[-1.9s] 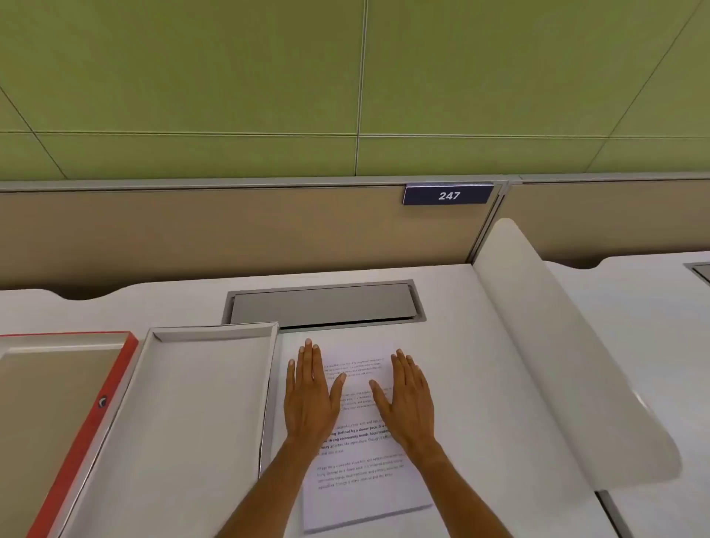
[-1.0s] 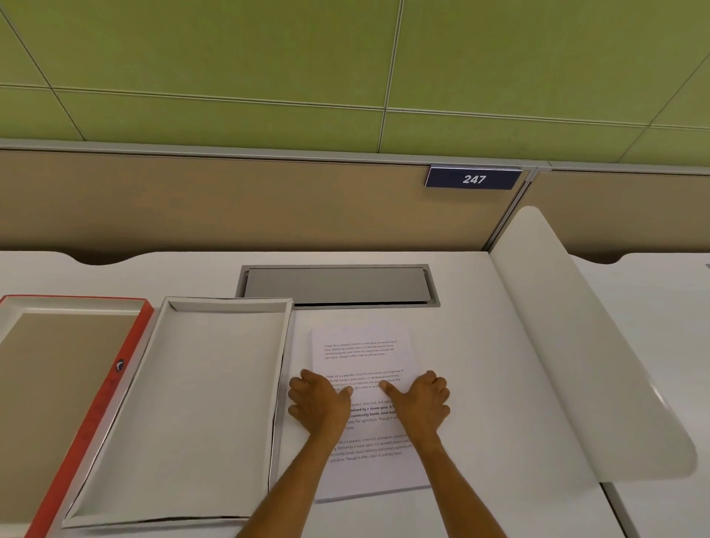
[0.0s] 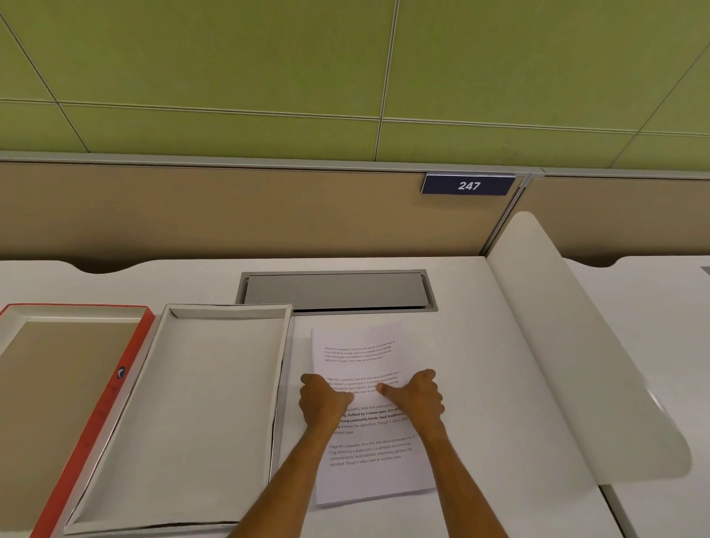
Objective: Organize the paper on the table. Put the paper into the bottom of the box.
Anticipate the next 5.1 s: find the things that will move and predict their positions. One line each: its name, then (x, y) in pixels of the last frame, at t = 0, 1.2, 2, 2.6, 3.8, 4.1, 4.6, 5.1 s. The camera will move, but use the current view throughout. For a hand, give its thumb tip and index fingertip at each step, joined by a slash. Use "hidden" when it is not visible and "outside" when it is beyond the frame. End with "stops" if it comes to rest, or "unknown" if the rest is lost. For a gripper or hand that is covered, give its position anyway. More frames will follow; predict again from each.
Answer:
stack of printed white paper: (367, 408) (390, 373) (388, 364) (355, 387) (190, 401) (196, 399) (198, 402) (203, 402)
left hand: (355, 395)/(324, 389) (365, 376)/(338, 361) (355, 369)/(338, 346) (326, 362)/(310, 350) (173, 387)/(164, 378) (180, 385)/(169, 381) (182, 388)/(172, 383) (182, 393)/(168, 377)
right hand: (376, 386)/(416, 379) (402, 383)/(422, 361) (412, 377)/(434, 353) (382, 370)/(399, 360) (218, 385)/(239, 376) (225, 384)/(240, 378) (230, 387)/(243, 381) (237, 394)/(250, 385)

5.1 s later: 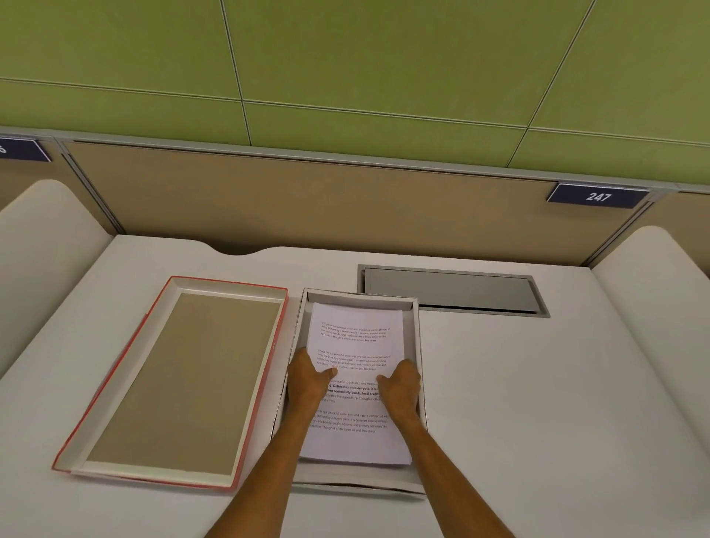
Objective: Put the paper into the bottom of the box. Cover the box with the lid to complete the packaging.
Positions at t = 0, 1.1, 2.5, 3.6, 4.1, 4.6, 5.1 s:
red-edged box lid: (188, 376) (188, 376) (188, 376) (188, 376) (193, 382) (188, 370) (231, 361)
left hand: (337, 370)/(319, 355) (342, 370)/(317, 364) (351, 432)/(345, 433) (148, 358)/(118, 353) (122, 386)/(108, 390) (128, 355)/(88, 334) (197, 330)/(184, 313)
right hand: (383, 377)/(392, 370) (377, 377)/(399, 371) (353, 334)/(358, 310) (246, 368)/(265, 357) (261, 396)/(260, 384) (166, 336)/(195, 329) (192, 310)/(210, 300)

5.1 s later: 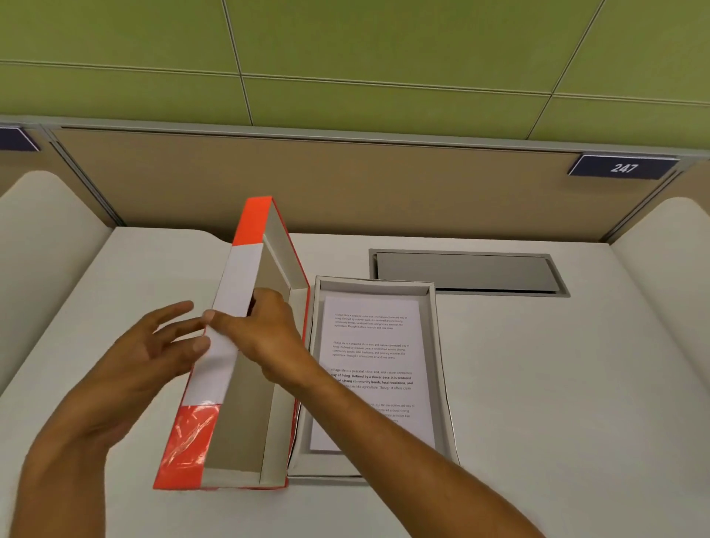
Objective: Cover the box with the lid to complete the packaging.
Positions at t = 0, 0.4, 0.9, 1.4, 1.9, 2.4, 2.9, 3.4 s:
red-edged box lid: (246, 355) (258, 343) (369, 362) (376, 371) stops
left hand: (217, 330)/(198, 310) (237, 332)/(252, 356) (291, 325)/(292, 313) (311, 335)/(299, 319) (315, 337)/(302, 321) (327, 339)/(307, 316) (354, 350)/(332, 324) (353, 356)/(331, 328)
right hand: (208, 307)/(225, 295) (271, 299)/(275, 282) (450, 327)/(440, 345) (450, 351)/(443, 372) (451, 356)/(445, 379) (439, 351)/(451, 339) (404, 358)/(422, 332) (403, 361)/(422, 332)

